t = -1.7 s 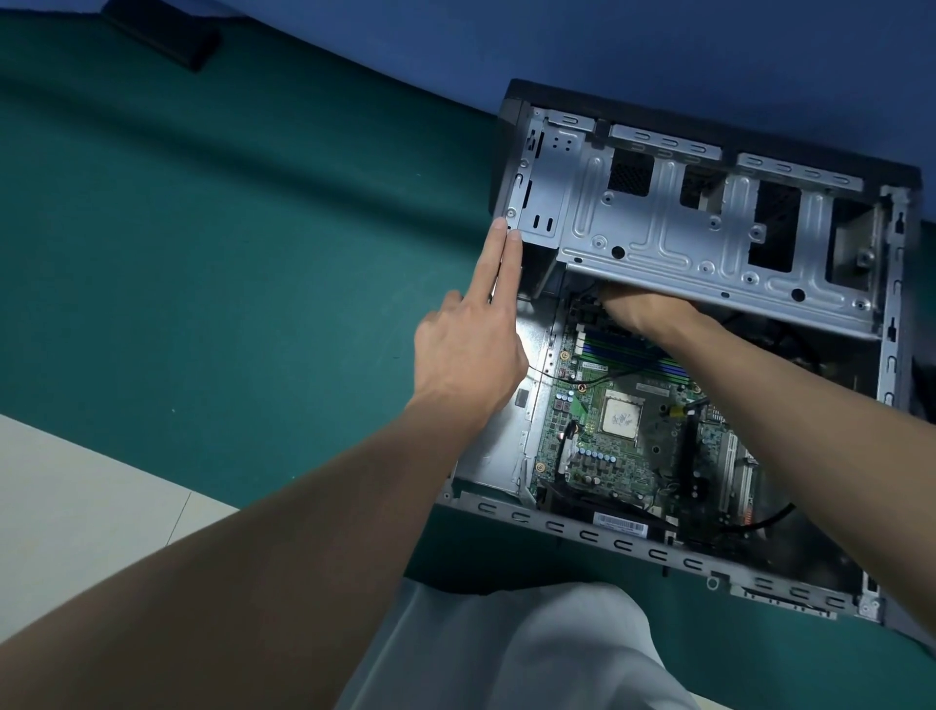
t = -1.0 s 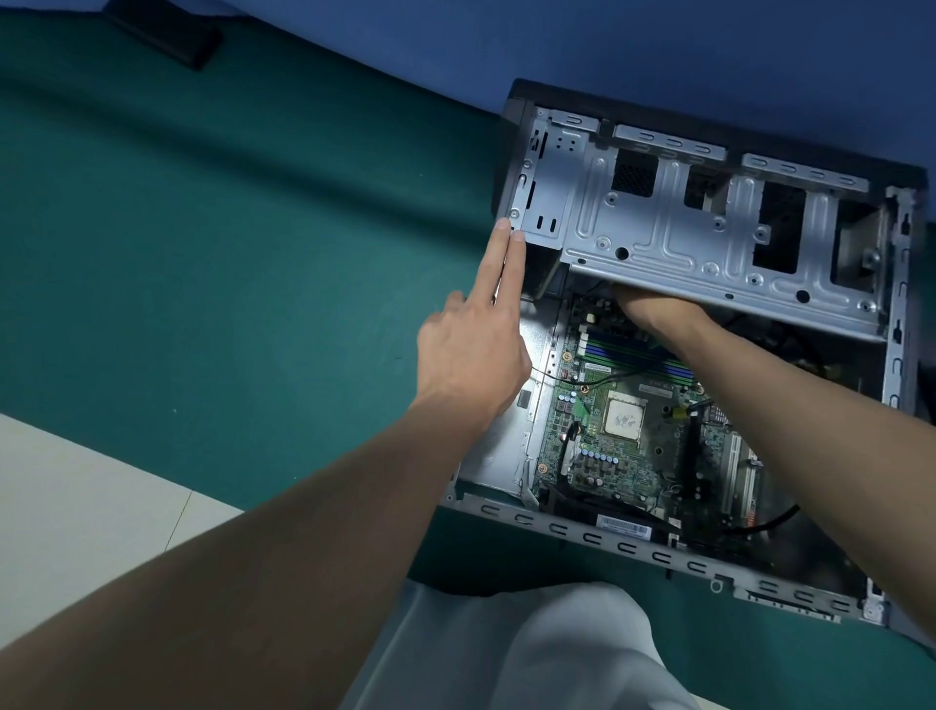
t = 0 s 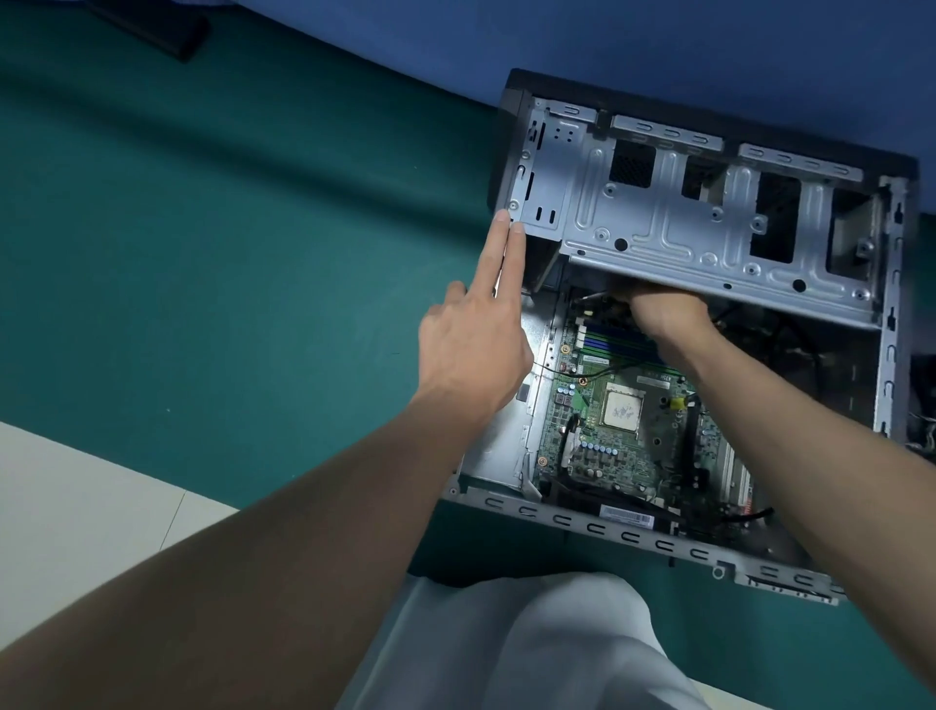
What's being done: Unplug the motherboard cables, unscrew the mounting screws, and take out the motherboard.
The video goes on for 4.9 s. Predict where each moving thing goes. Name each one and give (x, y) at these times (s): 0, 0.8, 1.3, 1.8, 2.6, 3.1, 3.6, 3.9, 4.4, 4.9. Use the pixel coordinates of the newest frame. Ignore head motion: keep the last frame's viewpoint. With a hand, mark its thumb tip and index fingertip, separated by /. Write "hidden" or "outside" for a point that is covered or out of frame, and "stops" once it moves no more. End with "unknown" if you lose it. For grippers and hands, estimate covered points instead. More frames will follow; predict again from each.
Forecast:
small silver screwdriver: hidden (850, 430) outside (889, 351) outside (880, 379) (789, 350) hidden hidden hidden
left hand: (503, 321)/(512, 217) (776, 421)/(771, 405) outside (904, 460)/(909, 393) (726, 367)/(707, 321) (705, 377)/(679, 341) (699, 392)/(697, 352) (655, 334)/(653, 338) (620, 348)/(621, 348) (625, 352)/(627, 347)
right hand: (623, 283)/(616, 287) (823, 418)/(835, 398) outside (888, 351)/(872, 347) outside (854, 370)/(859, 372) (784, 340)/(775, 331) (767, 334)/(754, 345) (754, 335)/(754, 368) (746, 330)/(754, 358)

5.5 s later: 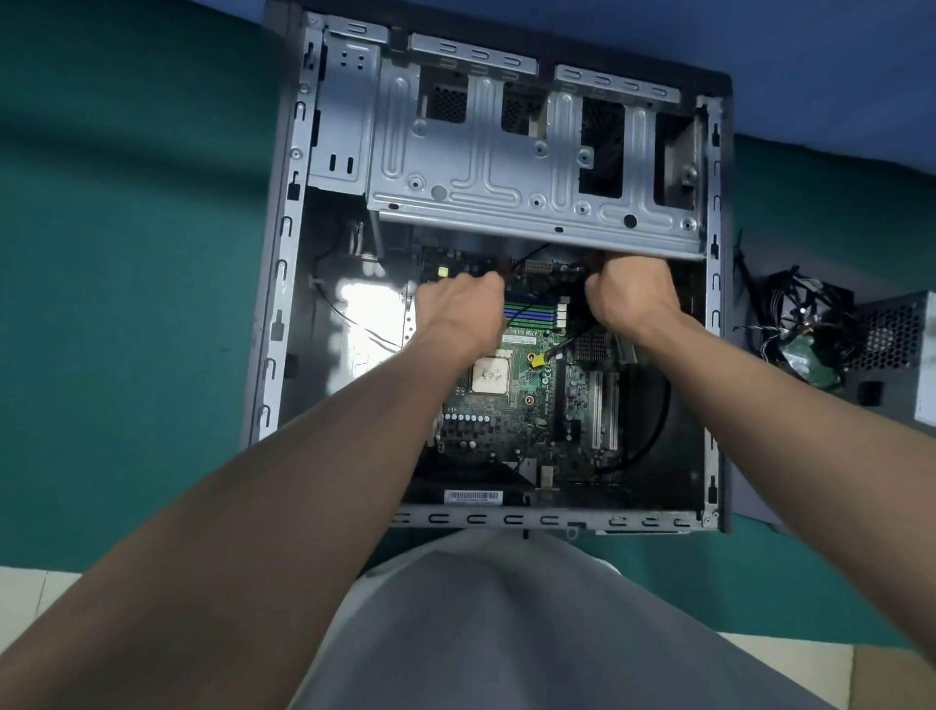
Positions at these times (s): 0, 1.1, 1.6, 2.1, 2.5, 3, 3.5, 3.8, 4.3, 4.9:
left hand: (481, 307)/(488, 299) (480, 307)/(490, 298) (475, 305)/(490, 296) (472, 305)/(489, 298) (470, 310)/(487, 299) (491, 343)/(487, 290) (481, 375)/(482, 292) (479, 345)/(485, 291) (472, 349)/(481, 290) (468, 347)/(482, 288)
right hand: (608, 277)/(612, 292) (598, 274)/(604, 284) (581, 263)/(579, 240) (588, 249)/(590, 237) (597, 258)/(601, 262) (593, 250)/(600, 251) (600, 259)/(604, 271) (595, 253)/(599, 255) (602, 270)/(613, 296) (602, 277)/(614, 301)

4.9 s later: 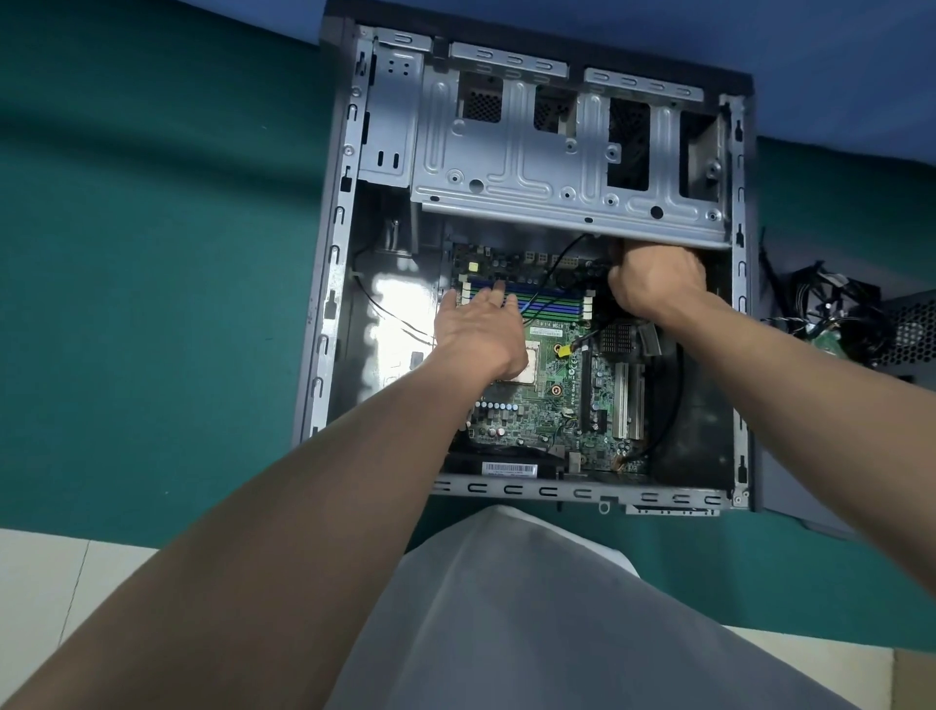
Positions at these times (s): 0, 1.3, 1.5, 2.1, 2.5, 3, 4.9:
left hand: (498, 338)/(510, 282) (500, 335)/(511, 284) (500, 337)/(512, 284) (534, 302)/(533, 282) (574, 261)/(593, 249) (587, 265)/(572, 261) (597, 239)/(587, 216)
right hand: (627, 270)/(640, 292) (632, 270)/(640, 289) (628, 266)/(629, 270) (659, 326)/(660, 331) (658, 337)/(676, 357) (671, 335)/(685, 356) (672, 326)/(682, 349)

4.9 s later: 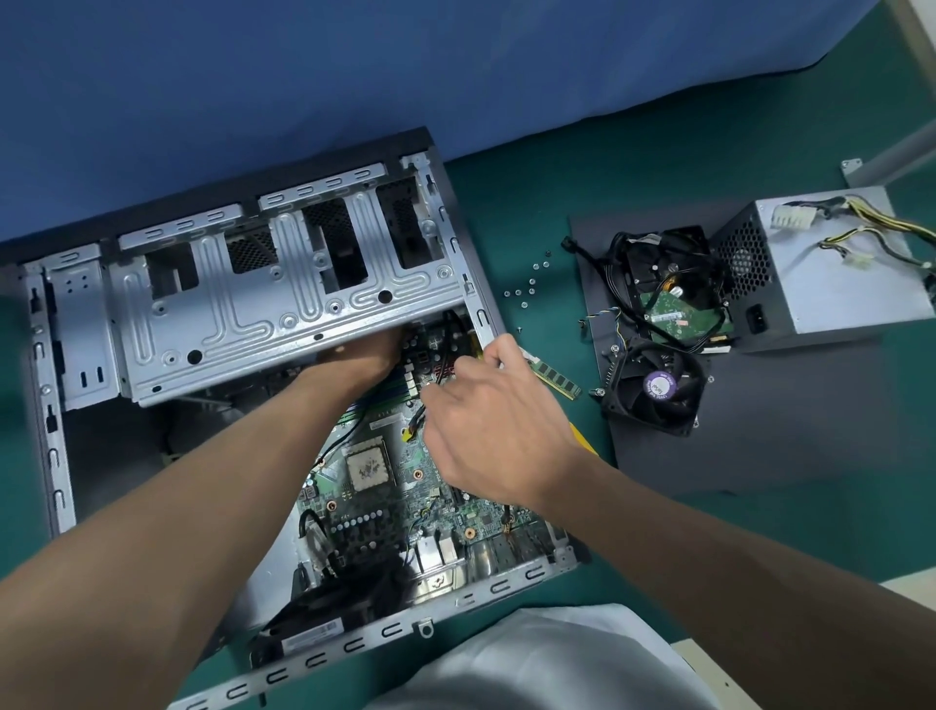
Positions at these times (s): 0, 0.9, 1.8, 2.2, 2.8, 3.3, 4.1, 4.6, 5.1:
small silver screwdriver: hidden (606, 375) (674, 364) (682, 376) (528, 312) (518, 337) (351, 424) hidden hidden
left hand: (395, 313)/(385, 291) (533, 362)/(534, 365) (562, 393)/(577, 392) (526, 373)/(528, 363) (506, 377)/(499, 375) (512, 371)/(505, 380) (270, 518)/(266, 446) (93, 558)/outside (84, 576)/(9, 478)
right hand: (438, 403)/(462, 419) (612, 355)/(619, 372) (666, 348)/(670, 360) (684, 331)/(684, 358) (531, 328)/(528, 327) (518, 344)/(524, 361) (297, 387)/(320, 413) (207, 451)/(219, 442) (202, 440)/(219, 431)

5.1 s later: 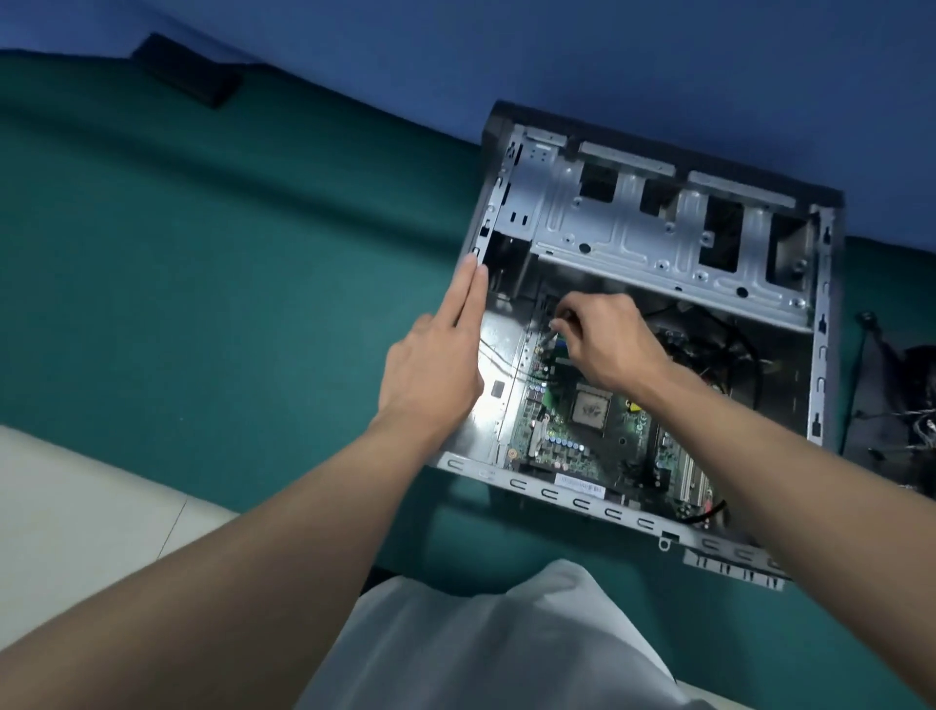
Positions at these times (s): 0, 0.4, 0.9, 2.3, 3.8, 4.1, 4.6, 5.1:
right hand: (554, 317)/(560, 319) (552, 317)/(558, 318) (555, 316)/(565, 324) (548, 320)/(570, 344) (573, 331)/(558, 333) (554, 310)/(570, 333) (537, 300)/(569, 330) (546, 307)/(570, 330)

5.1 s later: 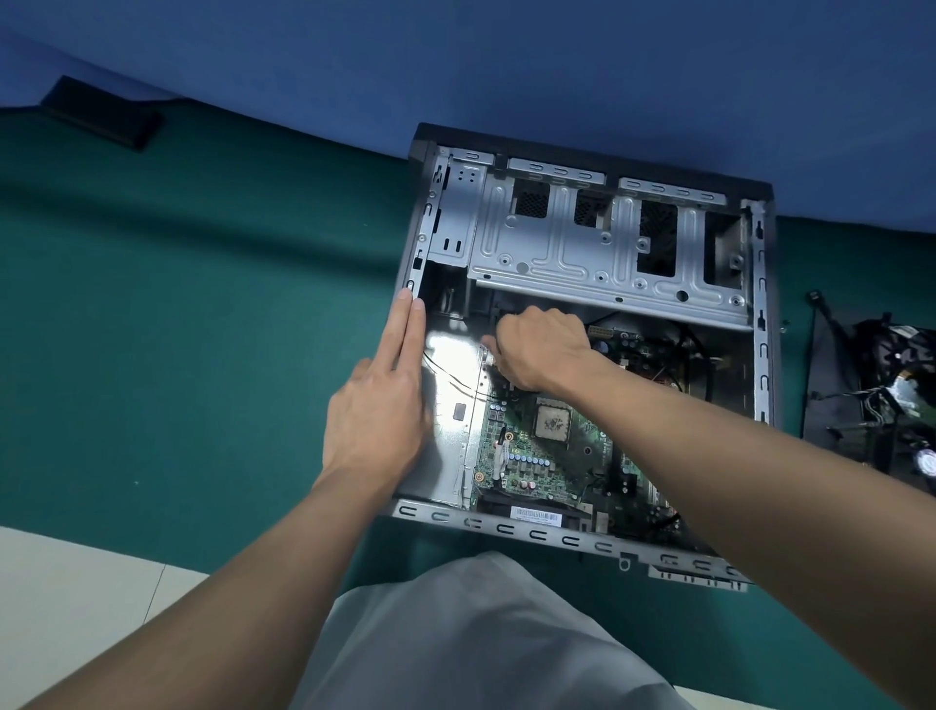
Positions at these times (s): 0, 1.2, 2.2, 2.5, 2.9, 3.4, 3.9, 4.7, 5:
left hand: (407, 393)/(412, 302) (409, 393)/(411, 301) (405, 396)/(410, 299) (405, 394)/(410, 299) (408, 396)/(412, 300) (409, 396)/(412, 299) (422, 387)/(410, 297) (487, 363)/(486, 358) (482, 367)/(492, 366)
right hand: (494, 330)/(520, 351) (484, 329)/(524, 343) (517, 343)/(510, 343) (516, 337)/(520, 347) (513, 339)/(512, 339) (511, 343)/(509, 345) (551, 330)/(557, 340) (676, 390)/(680, 397) (683, 402)/(687, 402)

